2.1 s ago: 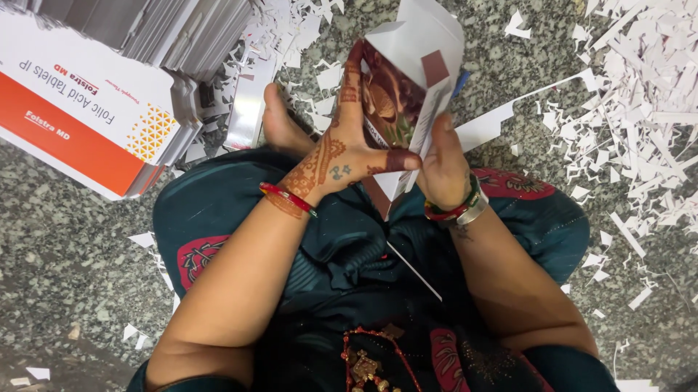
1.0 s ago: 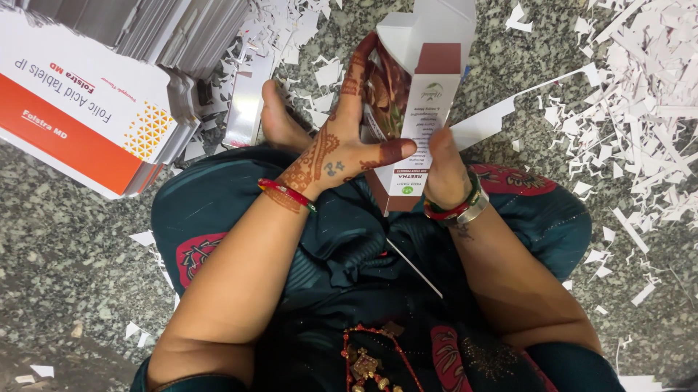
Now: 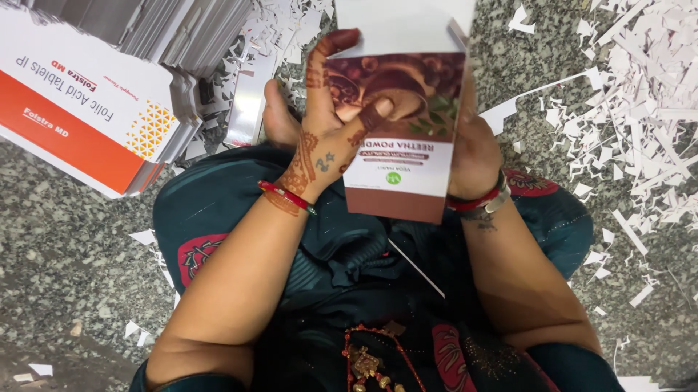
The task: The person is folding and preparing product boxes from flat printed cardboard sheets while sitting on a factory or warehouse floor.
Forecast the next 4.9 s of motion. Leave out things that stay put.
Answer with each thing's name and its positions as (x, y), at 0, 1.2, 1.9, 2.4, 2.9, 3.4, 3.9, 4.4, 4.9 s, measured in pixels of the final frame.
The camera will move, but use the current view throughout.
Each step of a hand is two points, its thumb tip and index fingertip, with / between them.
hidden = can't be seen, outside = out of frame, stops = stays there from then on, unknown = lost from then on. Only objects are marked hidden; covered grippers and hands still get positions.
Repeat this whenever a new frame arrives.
brown and white Reetha Powder box: (401, 122) (411, 109) (386, 136) (394, 154) (392, 163) (387, 167) (382, 169) (381, 168) (376, 165)
left hand: (387, 106)/(350, 37) (356, 127)/(328, 47) (374, 88)/(363, 55) (385, 104)/(392, 95) (385, 110)/(391, 102) (369, 115)/(369, 112) (382, 137)/(379, 116) (381, 131)/(378, 115) (375, 122)/(371, 110)
right hand: (464, 111)/(448, 61) (426, 131)/(460, 95) (404, 129)/(451, 63) (441, 104)/(429, 98) (427, 116)/(427, 105) (415, 147)/(413, 115) (409, 140)/(408, 116) (406, 137)/(406, 114) (402, 139)/(402, 107)

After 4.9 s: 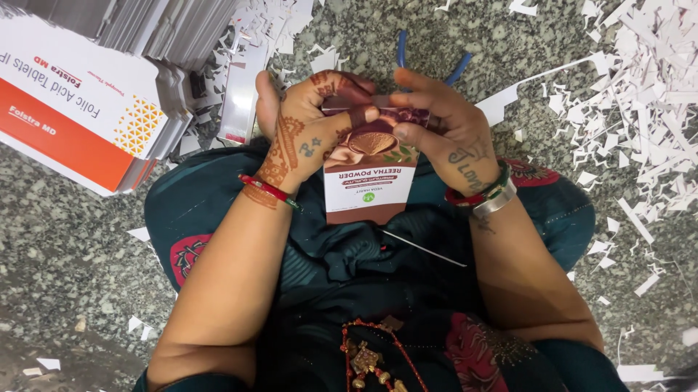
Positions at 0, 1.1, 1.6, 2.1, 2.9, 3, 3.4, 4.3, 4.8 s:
brown and white Reetha Powder box: (373, 159) (394, 86) (415, 125) (401, 144) (387, 155) (387, 155) (387, 159) (391, 164) (380, 134)
left hand: (371, 114)/(367, 101) (389, 105)/(314, 27) (405, 139)/(369, 54) (377, 94)/(371, 92) (382, 118)/(376, 93) (379, 113)/(376, 92) (380, 119)/(385, 112) (390, 129)/(399, 113) (349, 82)/(341, 67)
right hand: (400, 131)/(399, 98) (414, 130)/(477, 49) (435, 136)/(496, 62) (459, 100)/(444, 96) (414, 118)/(414, 93) (414, 121)/(406, 94) (413, 123)/(406, 109) (421, 123)/(414, 106) (389, 135)/(426, 52)

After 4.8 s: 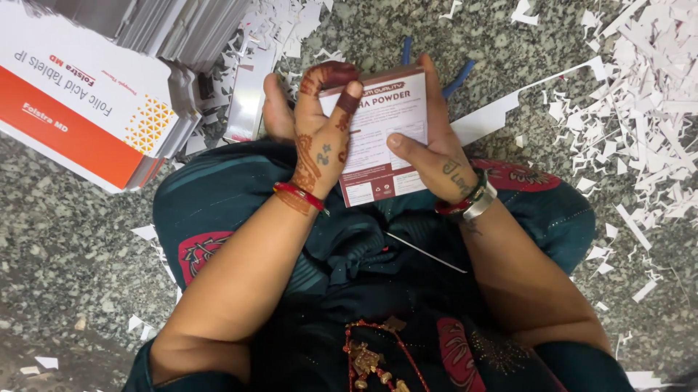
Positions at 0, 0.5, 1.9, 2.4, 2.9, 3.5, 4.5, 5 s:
brown and white Reetha Powder box: (382, 136) (383, 100) (379, 96) (385, 100) (403, 98) (405, 68) (353, 83) (379, 88)
left hand: (353, 86)/(345, 72) (323, 67)/(326, 45) (326, 64)/(323, 53) (348, 66)/(329, 35) (363, 105)/(348, 89) (329, 60)/(346, 41) (292, 40)/(246, 13) (323, 47)/outside
right hand: (391, 137)/(426, 59) (428, 106)/(434, 71) (402, 179)/(473, 46) (418, 168)/(483, 35) (420, 123)/(473, 37) (428, 110)/(441, 93) (378, 137)/(412, 94) (407, 115)/(433, 54)

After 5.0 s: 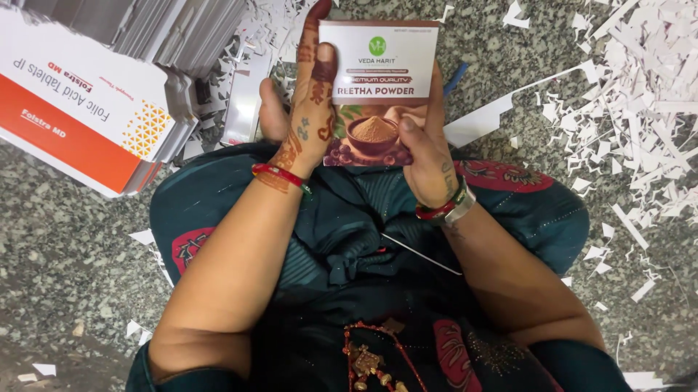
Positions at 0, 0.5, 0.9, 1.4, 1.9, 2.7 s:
brown and white Reetha Powder box: (376, 94) (407, 79) (418, 93) (419, 56) (425, 51) outside
left hand: (322, 54)/(321, 9) (378, 88)/(348, 25) (390, 103)/(360, 33) (395, 142)/(355, 34) (386, 126)/(356, 48) (400, 144)/(384, 104)
right hand: (404, 120)/(429, 61) (446, 82)/(458, 39) (465, 68)/(473, 21) (451, 76)/(463, 13) (455, 84)/(468, 25) (370, 21)/outside

